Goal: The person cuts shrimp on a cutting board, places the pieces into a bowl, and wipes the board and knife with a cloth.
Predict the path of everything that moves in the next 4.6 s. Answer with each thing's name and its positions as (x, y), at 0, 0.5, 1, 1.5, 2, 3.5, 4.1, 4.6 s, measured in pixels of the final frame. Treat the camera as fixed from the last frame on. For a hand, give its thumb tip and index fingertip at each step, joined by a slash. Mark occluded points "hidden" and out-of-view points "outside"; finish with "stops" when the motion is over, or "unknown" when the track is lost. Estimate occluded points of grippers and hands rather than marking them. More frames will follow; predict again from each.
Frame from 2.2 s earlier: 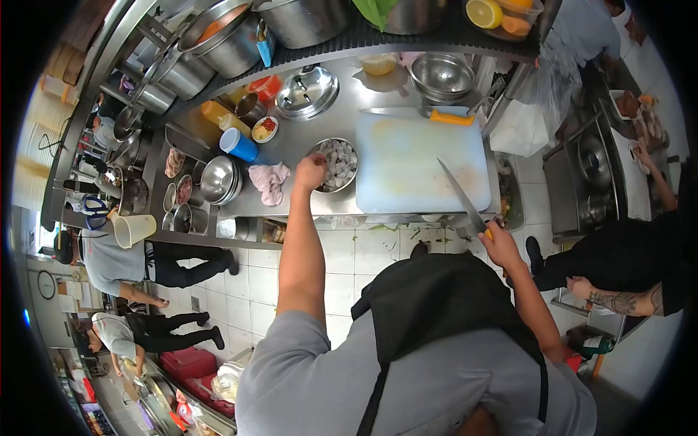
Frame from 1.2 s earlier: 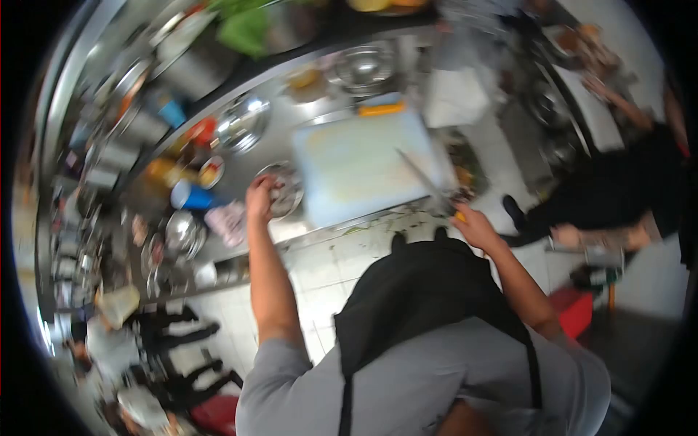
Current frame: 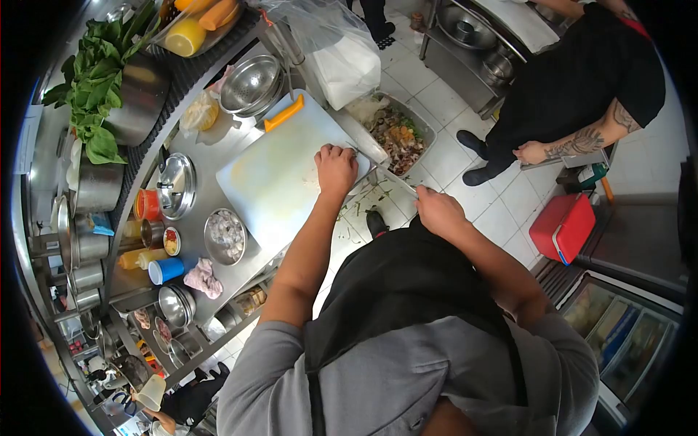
large knife with yellow handle: (404, 183) (397, 183) (407, 189) (422, 161) (424, 162) (380, 141) (396, 170) (394, 214)
raw grey shrimp: (351, 152) (351, 152) (342, 148) (334, 146) (338, 156) (346, 149) (346, 152) hidden
left hand: (352, 161)/(351, 154) (353, 159)/(350, 154) (341, 153)/(337, 150) (329, 152)/(330, 144) (333, 147)/(333, 137) (362, 180)/(353, 150) (362, 184)/(350, 152) unknown
right hand: (419, 204)/(425, 198) (419, 207)/(418, 199) (426, 212)/(426, 206) (437, 184)/(441, 181) (437, 180)/(441, 178) (397, 143)/(411, 145) (412, 182)/(421, 180) (404, 232)/(413, 235)

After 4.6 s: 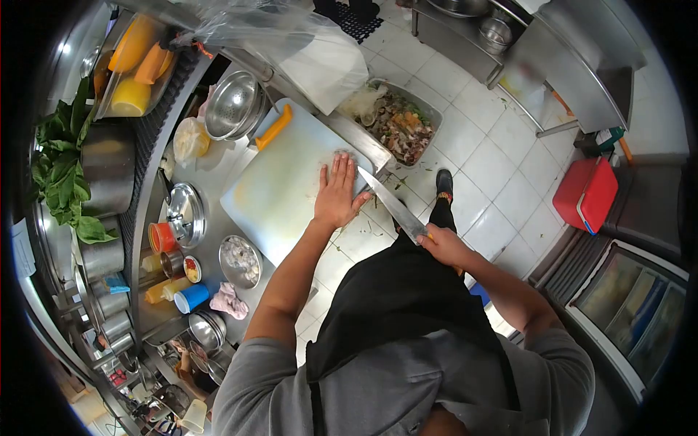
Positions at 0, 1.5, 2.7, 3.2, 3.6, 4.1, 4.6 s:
large knife with yellow handle: (406, 218) (415, 148) (428, 129) (471, 114) (482, 128) (478, 126) (408, 128)
raw grey shrimp: hidden (344, 157) (337, 177) (336, 179) (335, 181) (333, 183) (338, 159)
right hand: (419, 237)/(429, 237) (445, 153)/(452, 148) (456, 133)/(461, 128) (493, 125)/(501, 123) (496, 138)/(502, 135) (496, 138)/(503, 134) (438, 137)/(442, 127)

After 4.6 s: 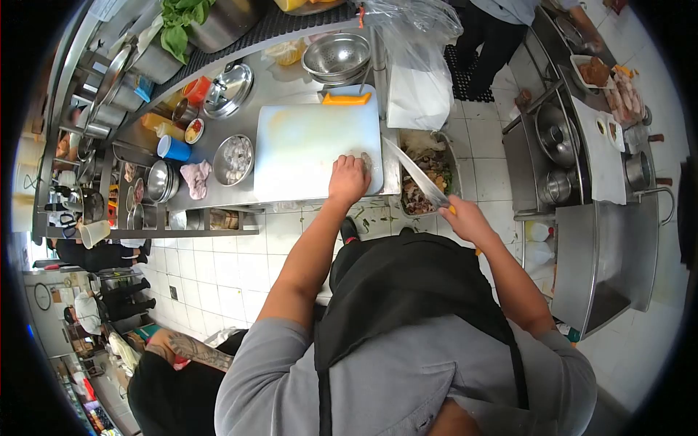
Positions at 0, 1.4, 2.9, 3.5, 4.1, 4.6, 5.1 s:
large knife with yellow handle: (429, 187) (389, 184) (373, 170) (343, 174) (345, 180) (351, 181) (345, 179)
raw grey shrimp: (366, 161) (352, 160) hidden hidden hidden hidden hidden
left hand: (367, 174)/(360, 162) (316, 163)/(314, 158) (233, 160)/(231, 159) (237, 157)/(240, 160) (235, 157)/(229, 160) (217, 159)/(218, 153) (245, 174)/(241, 162)
right hand: (441, 212)/(451, 208) (412, 204)/(416, 199) (385, 194)/(395, 194) (349, 195)/(360, 197) (353, 207)/(363, 210) (358, 209)/(367, 211) (351, 207)/(364, 210)

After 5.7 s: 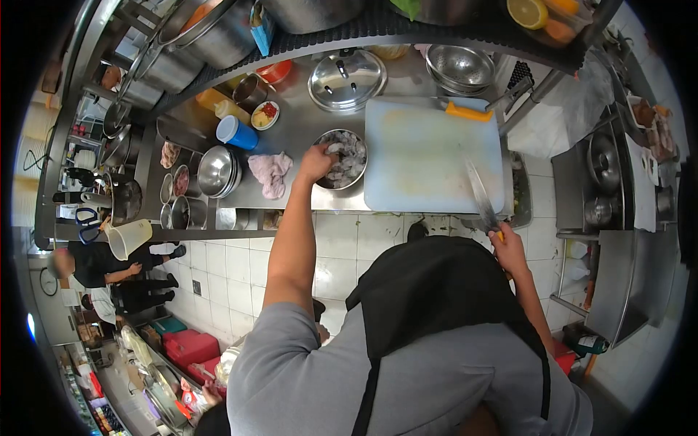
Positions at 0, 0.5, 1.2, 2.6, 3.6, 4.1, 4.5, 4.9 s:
large knife with yellow handle: (484, 204) (482, 203) (482, 204) (538, 226) (527, 221) (542, 226) (547, 228) (533, 220)
raw grey shrimp: hidden hidden (330, 155) (498, 177) (494, 182) (481, 183) (490, 192) (492, 179)
left hand: (337, 159)/(333, 151) (349, 172)/(348, 168) (327, 148)/(331, 142) (497, 185)/(501, 176) (493, 188)/(490, 183) (477, 193)/(475, 178) (495, 188)/(489, 185) (496, 183)/(481, 178)
right hand: (491, 232)/(496, 234) (489, 231)/(494, 230) (489, 231)/(493, 229) (542, 249)/(546, 247) (539, 241)/(537, 238) (546, 243)/(547, 242) (550, 249)/(551, 249) (541, 239)/(542, 240)

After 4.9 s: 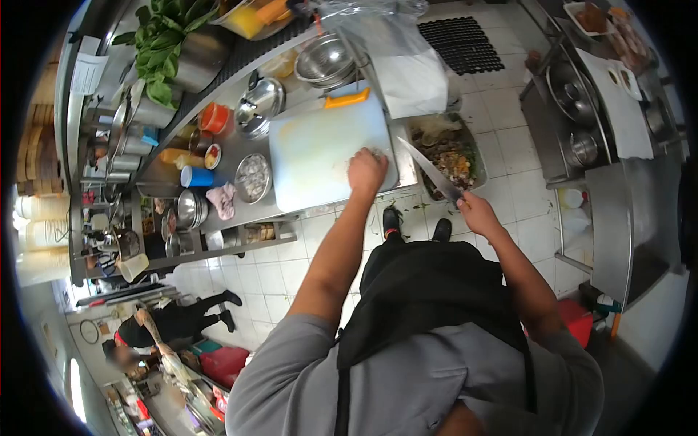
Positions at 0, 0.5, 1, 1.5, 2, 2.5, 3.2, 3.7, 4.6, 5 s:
large knife with yellow handle: (443, 183) (422, 155) (417, 153) (413, 202) (396, 238) (426, 219) (433, 189) stops
raw grey shrimp: (378, 155) (383, 158) (380, 159) (380, 160) (382, 163) (383, 148) (380, 153) (378, 155) (362, 172) (365, 168)
left hand: (382, 157)/(366, 158) (381, 172)/(367, 149) (389, 187)/(383, 158) (392, 193)/(382, 157) (390, 190)/(384, 158) (386, 152)/(381, 141) (382, 154)/(376, 143) (380, 154)/(370, 150) (360, 173)/(353, 170) (367, 172)/(366, 171)
right hand: (458, 202)/(464, 203) (439, 160)/(449, 163) (435, 156)/(445, 158) (420, 220)/(428, 227) (394, 257)/(402, 263) (430, 242)/(439, 247) (448, 205)/(455, 206) (450, 201)/(458, 201) stops

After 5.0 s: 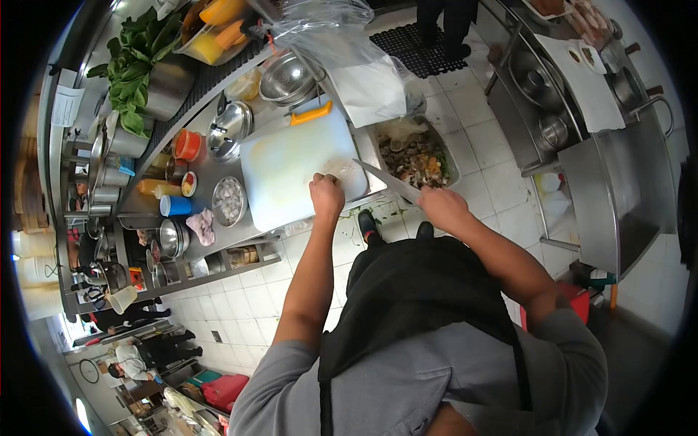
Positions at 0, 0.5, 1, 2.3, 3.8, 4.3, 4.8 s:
large knife with yellow handle: (402, 189) (436, 186) (466, 190) (481, 197) (436, 191) (406, 186) (371, 192)
left hand: (336, 183)/(336, 182) (366, 162)/(363, 160) (395, 131)/(400, 125) (405, 152)/(423, 137) (327, 179)/(317, 170) (348, 180)/(338, 169) (334, 187)/(329, 176)
right hand: (422, 201)/(430, 200) (450, 201)/(459, 204) (472, 210)/(479, 210) (490, 220)/(496, 213) (457, 215)/(461, 202) (421, 205)/(425, 194) (396, 209)/(401, 205)

